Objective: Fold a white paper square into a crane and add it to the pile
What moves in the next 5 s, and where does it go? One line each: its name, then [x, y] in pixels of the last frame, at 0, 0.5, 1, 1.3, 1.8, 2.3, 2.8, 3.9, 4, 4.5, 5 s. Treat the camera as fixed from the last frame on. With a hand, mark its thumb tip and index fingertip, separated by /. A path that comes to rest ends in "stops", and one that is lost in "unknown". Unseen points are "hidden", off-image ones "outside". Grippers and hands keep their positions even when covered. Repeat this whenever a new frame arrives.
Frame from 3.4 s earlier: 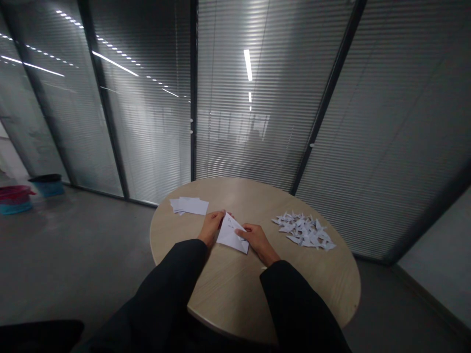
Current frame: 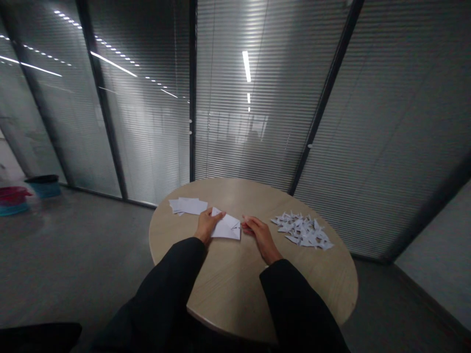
partly folded white paper square: [226, 226] [230, 233] [233, 231] [233, 230] [234, 236] [233, 228] [232, 222] [237, 223] stops
left hand: [225, 213]/[219, 216] [232, 219]/[228, 215] [226, 214]/[229, 211] [224, 214]/[225, 204] [219, 207]/[224, 207] [232, 223]/[232, 226] [229, 221]/[231, 221] [236, 227]/[237, 225] [236, 229]/[237, 227] [235, 227]/[234, 226] [235, 227]/[232, 225]
right hand: [246, 220]/[243, 219] [237, 225]/[238, 230] [242, 222]/[242, 226] [241, 221]/[241, 226] [243, 224]/[244, 229] [244, 227]/[235, 219] [234, 235]/[233, 229] [239, 226]/[245, 214] [239, 225]/[248, 211] [242, 222]/[243, 222] [240, 226]/[243, 224]

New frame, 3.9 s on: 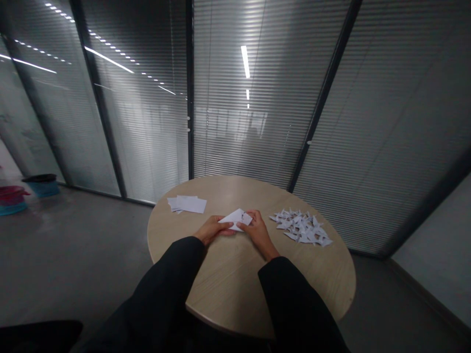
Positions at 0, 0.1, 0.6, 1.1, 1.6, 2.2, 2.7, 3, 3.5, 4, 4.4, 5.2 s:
left hand: [235, 225]/[236, 223] [235, 226]/[237, 224] [235, 224]/[233, 224] [235, 224]/[232, 223] [230, 215]/[227, 212] [226, 211]/[224, 211] [219, 207]/[218, 208] [228, 211]/[229, 213] [226, 208]/[225, 212] [231, 210]/[231, 214] [235, 214]/[235, 218] [242, 219]/[239, 224]
right hand: [239, 223]/[245, 212] [239, 222]/[247, 208] [242, 220]/[243, 220] [240, 223]/[243, 222] [244, 218]/[246, 216] [245, 218]/[247, 216] [249, 217]/[251, 214] [245, 218]/[247, 215] stops

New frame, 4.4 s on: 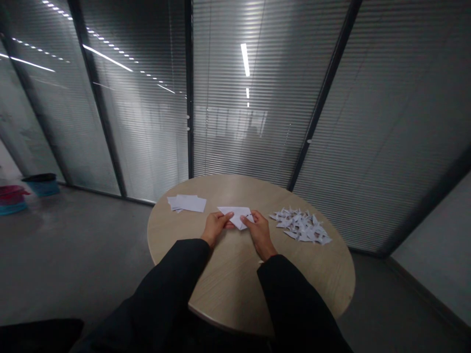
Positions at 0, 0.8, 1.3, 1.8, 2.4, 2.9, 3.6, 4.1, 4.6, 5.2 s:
partly folded white paper square: [238, 217] [239, 215] [239, 214] [239, 211] [244, 211] [238, 214] [235, 218] [237, 226] [236, 225] [229, 223]
left hand: [234, 213]/[235, 216] [242, 218]/[239, 223] [244, 221]/[241, 224] [245, 223]/[243, 225] [238, 215]/[235, 220] [237, 223]/[234, 204] [233, 216]/[233, 208] [236, 223]/[243, 219] [234, 214]/[234, 221] [226, 207]/[226, 215]
right hand: [241, 216]/[244, 213] [243, 216]/[246, 211] [243, 215]/[248, 210] [244, 214]/[249, 209] [247, 214]/[249, 211] [246, 215]/[244, 213] [239, 219]/[243, 206] [242, 220]/[252, 205] [246, 219]/[251, 205] [242, 219]/[234, 213]

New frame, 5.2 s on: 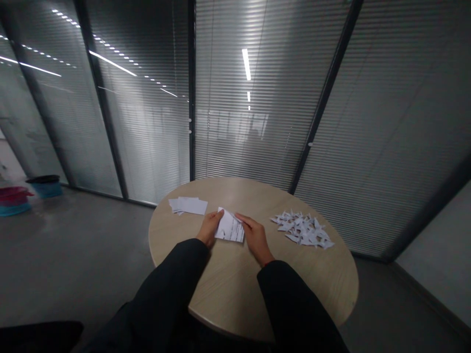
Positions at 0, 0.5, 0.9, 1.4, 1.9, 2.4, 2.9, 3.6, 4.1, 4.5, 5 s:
partly folded white paper square: [230, 227] [227, 226] [227, 226] [226, 227] [224, 226] [230, 231] [230, 232] [230, 234] [230, 234] stops
left hand: [226, 211]/[227, 218] [224, 209]/[227, 216] [224, 209]/[227, 212] [226, 217]/[227, 212] [227, 213]/[225, 217] [233, 218]/[233, 219] [234, 219]/[232, 222] [233, 216]/[230, 221] [230, 214]/[229, 216] [230, 214]/[226, 217] [226, 211]/[222, 220]
right hand: [242, 223]/[235, 216] [236, 227]/[227, 221] [236, 227]/[227, 221] [236, 228]/[226, 222] [237, 229]/[225, 223] [234, 224]/[233, 228] [233, 227]/[234, 230] [233, 227]/[235, 232] [234, 228]/[235, 232] [232, 229]/[234, 234] [231, 230]/[233, 236]

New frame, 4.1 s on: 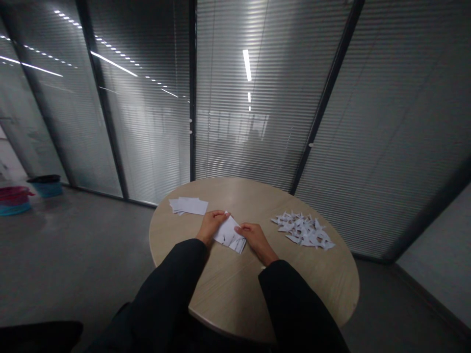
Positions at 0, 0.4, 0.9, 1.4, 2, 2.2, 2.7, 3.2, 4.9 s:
left hand: [231, 214]/[230, 216] [230, 214]/[227, 218] [227, 211]/[223, 221] [235, 220]/[229, 222] [231, 215]/[225, 224] [234, 217]/[230, 222] [237, 224]/[233, 221] [231, 215]/[231, 221] [236, 223]/[236, 220]
right hand: [235, 228]/[236, 233] [233, 229]/[235, 235] [232, 231]/[234, 236] [233, 230]/[235, 236] [233, 230]/[234, 236] [233, 230]/[235, 235] [233, 227]/[235, 232] [235, 227]/[235, 230] [248, 218]/[246, 220]

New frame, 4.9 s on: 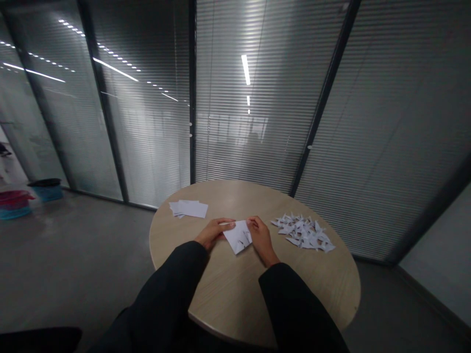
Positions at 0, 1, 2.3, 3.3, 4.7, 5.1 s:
partly folded white paper square: [238, 236] [231, 222] [239, 219] [240, 224] [234, 228] [235, 228]
left hand: [236, 225]/[236, 223] [227, 218]/[227, 219] [237, 227]/[239, 222] [237, 227]/[233, 226] [235, 224]/[226, 210] [233, 225]/[226, 207]
right hand: [248, 221]/[246, 222] [233, 237]/[233, 227] [244, 223]/[245, 225] [242, 223]/[247, 218] [236, 226]/[235, 229] [235, 228]/[234, 225]

